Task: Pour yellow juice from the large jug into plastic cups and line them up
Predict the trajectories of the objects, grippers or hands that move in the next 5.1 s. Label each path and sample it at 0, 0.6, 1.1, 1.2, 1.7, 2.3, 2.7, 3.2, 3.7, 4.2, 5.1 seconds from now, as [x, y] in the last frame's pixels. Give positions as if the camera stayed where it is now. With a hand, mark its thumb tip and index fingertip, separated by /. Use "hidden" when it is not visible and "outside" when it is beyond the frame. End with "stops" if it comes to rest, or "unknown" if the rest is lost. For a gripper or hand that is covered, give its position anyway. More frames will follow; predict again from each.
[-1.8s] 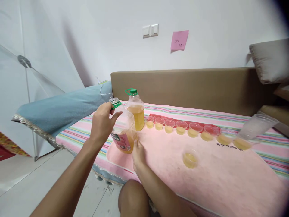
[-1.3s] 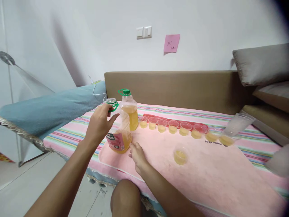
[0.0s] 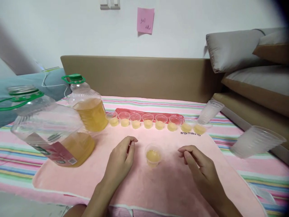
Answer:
clear plastic cup of yellow juice: [154, 156] [154, 155] [154, 155] [154, 154] [182, 136] [206, 137] [208, 138] [210, 138] stops
left hand: [134, 143]/[137, 143] [138, 145]/[135, 151] [138, 144]/[137, 149] [139, 144]/[137, 149] [140, 145]/[139, 149] [142, 146]/[141, 150] [142, 147]/[142, 150] [143, 148]/[143, 151] [144, 149]/[143, 152] [144, 150]/[143, 152] [159, 165]/[157, 169]
right hand: [185, 150]/[180, 153] [151, 165]/[160, 137] [152, 160]/[158, 136] [153, 160]/[159, 136] [181, 135]/[193, 116] [205, 134]/[222, 121] [205, 135]/[223, 124] [207, 134]/[227, 124] [208, 135]/[226, 125] [208, 136]/[226, 125] [271, 140]/outside

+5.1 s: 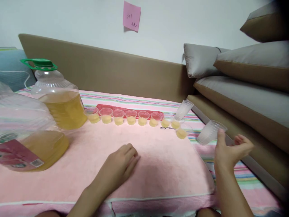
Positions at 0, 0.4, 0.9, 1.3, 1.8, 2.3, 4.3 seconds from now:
stack of clear plastic cups: [210, 133] [213, 131] [213, 132] [217, 120] [147, 137] [133, 146] [215, 130]
left hand: [138, 157]/[137, 162] [164, 210]/[158, 207] [164, 206]/[157, 204] [162, 191]/[153, 196] [132, 153]/[121, 136] [133, 154]/[120, 136] [134, 158]/[128, 141]
right hand: [220, 130]/[237, 135] [201, 134]/[221, 135] [206, 134]/[224, 133] [202, 129]/[234, 122] [151, 149]/[160, 133] [143, 156]/[144, 144] [207, 131]/[232, 129]

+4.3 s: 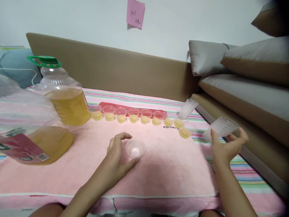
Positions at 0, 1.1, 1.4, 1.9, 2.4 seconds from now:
left hand: [136, 156]/[130, 139] [135, 158]/[127, 139] [124, 135]/[123, 131] [120, 126]/[122, 130] [119, 128]/[121, 133]
right hand: [211, 130]/[238, 129] [227, 131]/[254, 134] [159, 140]/[166, 125] [134, 157]/[143, 134] [136, 158]/[141, 134]

